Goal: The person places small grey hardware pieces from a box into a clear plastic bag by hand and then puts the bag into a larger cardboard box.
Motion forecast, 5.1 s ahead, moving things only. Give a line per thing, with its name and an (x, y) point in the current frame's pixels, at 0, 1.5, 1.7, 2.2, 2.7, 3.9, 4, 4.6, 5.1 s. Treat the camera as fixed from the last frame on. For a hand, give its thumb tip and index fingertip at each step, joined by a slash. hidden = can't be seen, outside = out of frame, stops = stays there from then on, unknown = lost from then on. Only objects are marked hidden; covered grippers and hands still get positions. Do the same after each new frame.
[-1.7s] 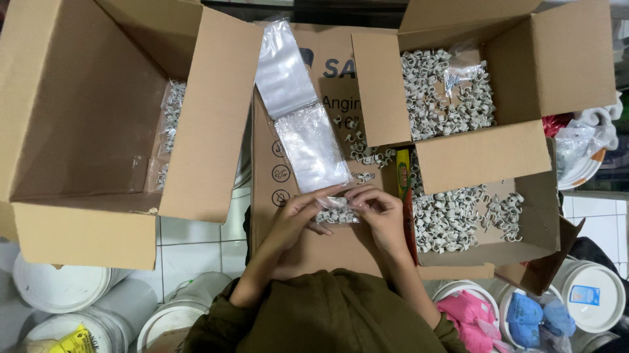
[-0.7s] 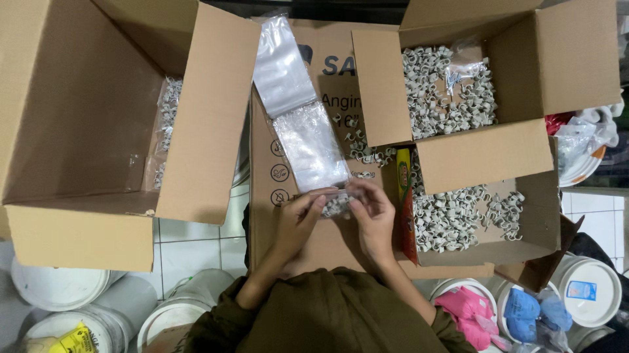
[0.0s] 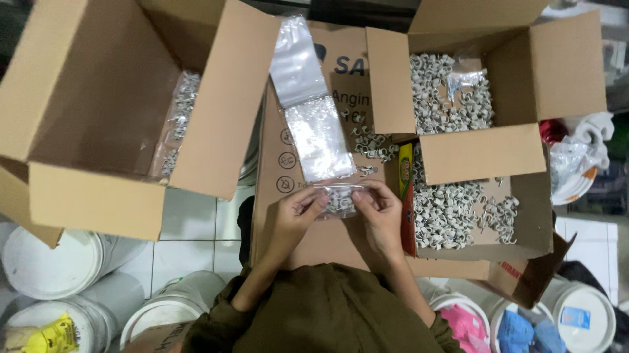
clear plastic bag filled with grey clips: (339, 200) (145, 267) (144, 170) (197, 135) hidden hidden hidden hidden hidden
left hand: (324, 201)/(330, 186) (34, 219)/(44, 207) (7, 170)/outside (84, 193)/(81, 188) (58, 187)/(54, 181) (61, 179)/(63, 173) (67, 173)/(67, 170) (49, 242)/(55, 228) (300, 200)/(305, 177)
right hand: (356, 196)/(360, 183) (146, 248)/(140, 244) (148, 168)/(150, 159) (180, 144)/(189, 130) (193, 149)/(193, 139) (169, 87)/(179, 70) (158, 67)/(163, 43) (318, 176)/(323, 161) (324, 169)/(326, 152)

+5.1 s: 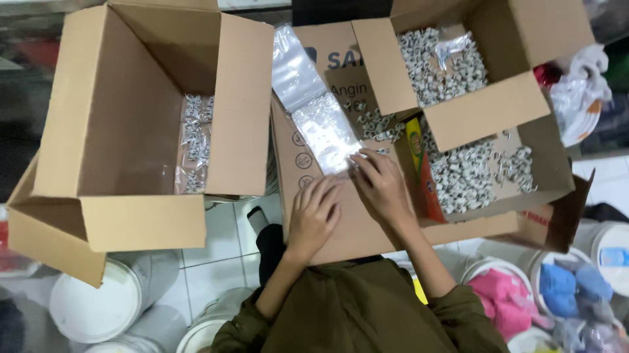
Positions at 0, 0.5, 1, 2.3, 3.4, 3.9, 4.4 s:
small clear plastic zip bag: (327, 137) (331, 134) (367, 156) (357, 176) (368, 192) (353, 177) (353, 179)
left hand: (338, 206)/(338, 184) (334, 180)/(333, 163) (362, 166)/(345, 128) (351, 176)/(348, 173) (374, 212)/(371, 159) (356, 187)/(352, 159) (358, 193)/(350, 157)
right hand: (354, 174)/(354, 158) (356, 168)/(359, 161) (394, 156)/(396, 154) (372, 181)/(379, 167) (365, 208)/(359, 171) (379, 157)/(382, 143) (376, 159)/(378, 149)

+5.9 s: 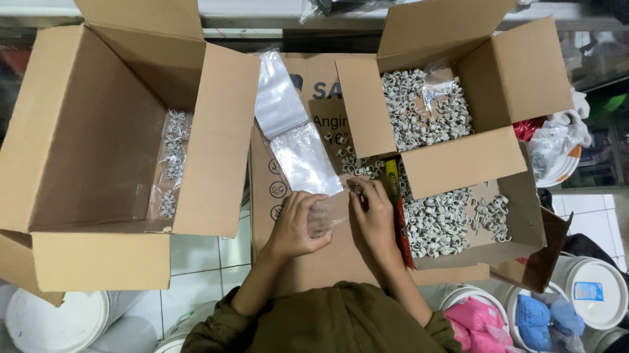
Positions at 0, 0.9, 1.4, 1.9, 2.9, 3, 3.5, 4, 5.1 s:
pinch of grey cable clips: (354, 187) (350, 192) (350, 210) (355, 207) (329, 220) (329, 220) (329, 217) (326, 223) hidden
left hand: (330, 228)/(324, 195) (331, 230)/(327, 195) (329, 230)/(325, 196) (330, 231)/(324, 196) (328, 237)/(324, 196) (328, 238)/(323, 196) (326, 237)/(321, 195) (322, 237)/(322, 195) (337, 247)/(319, 214)
right hand: (354, 194)/(354, 177) (345, 196)/(348, 184) (347, 213)/(351, 184) (357, 212)/(359, 201) (337, 228)/(333, 213) (334, 230)/(332, 215) (336, 229)/(340, 215) (334, 235)/(334, 224) (327, 244)/(331, 235)

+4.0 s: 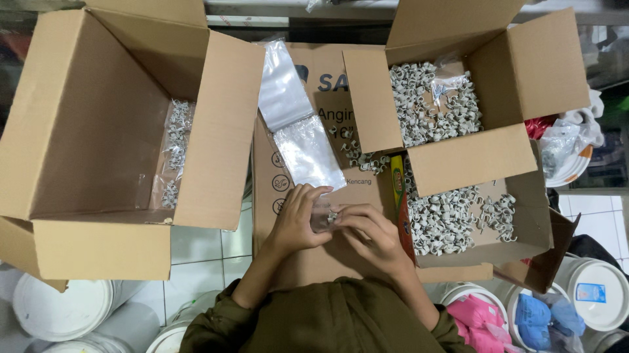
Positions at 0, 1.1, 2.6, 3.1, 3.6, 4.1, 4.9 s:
pinch of grey cable clips: hidden hidden (352, 187) (368, 217) (344, 221) hidden hidden
small grey cable clip: hidden hidden hidden (361, 183) (361, 183) (359, 184) (354, 199)
left hand: (327, 228)/(328, 187) (341, 239)/(325, 206) (338, 221)/(318, 192) (338, 227)/(321, 193) stops
right hand: (340, 228)/(340, 217) (332, 236)/(336, 227) (352, 192)/(359, 183) (363, 220)/(370, 212) (345, 228)/(343, 208) (356, 191)/(362, 175) (356, 202)/(355, 193)

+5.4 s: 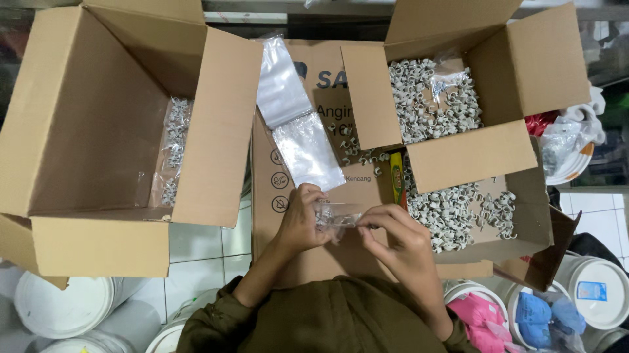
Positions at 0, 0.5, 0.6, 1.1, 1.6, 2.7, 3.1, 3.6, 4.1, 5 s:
pinch of grey cable clips: hidden hidden hidden hidden (351, 183) (351, 219) hidden hidden hidden hidden
left hand: (337, 227)/(322, 192) (339, 227)/(320, 194) (337, 227)/(318, 195) (332, 225)/(311, 198) (333, 228)/(314, 196) (330, 225)/(321, 197) (333, 225)/(316, 193) (329, 224)/(310, 192) (329, 224)/(309, 198) (338, 233)/(315, 202)
right hand: (364, 230)/(364, 219) (354, 221)/(366, 215) (369, 205)/(376, 197) (347, 178)/(349, 166) (349, 188)/(354, 181) (349, 225)/(360, 215) (360, 213)/(364, 208) (344, 177)/(349, 159) (350, 178)/(350, 169) (343, 227)/(348, 214)

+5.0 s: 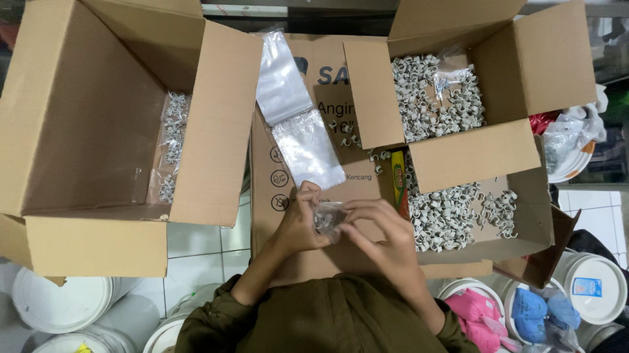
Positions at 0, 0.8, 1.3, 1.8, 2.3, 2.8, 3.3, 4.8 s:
small clear plastic zip bag: (329, 219) (331, 219) (332, 220) (331, 220) (333, 218) (335, 217) (335, 218) (342, 208)
small grey cable clip: (378, 170) (370, 176) (361, 187) (344, 225) hidden hidden hidden hidden
left hand: (339, 231)/(316, 200) (339, 227)/(316, 199) (339, 228)/(317, 199) (336, 228)/(317, 200) (336, 232)/(316, 199) (337, 233)/(316, 200) (338, 233)/(317, 199) (343, 225)/(342, 196)
right hand: (346, 225)/(351, 213) (359, 183)/(374, 157) (360, 191)/(367, 179) (351, 235)/(358, 224) (357, 215)/(360, 206) (359, 175)/(373, 155) (362, 175)/(368, 161) (363, 192)/(355, 178)

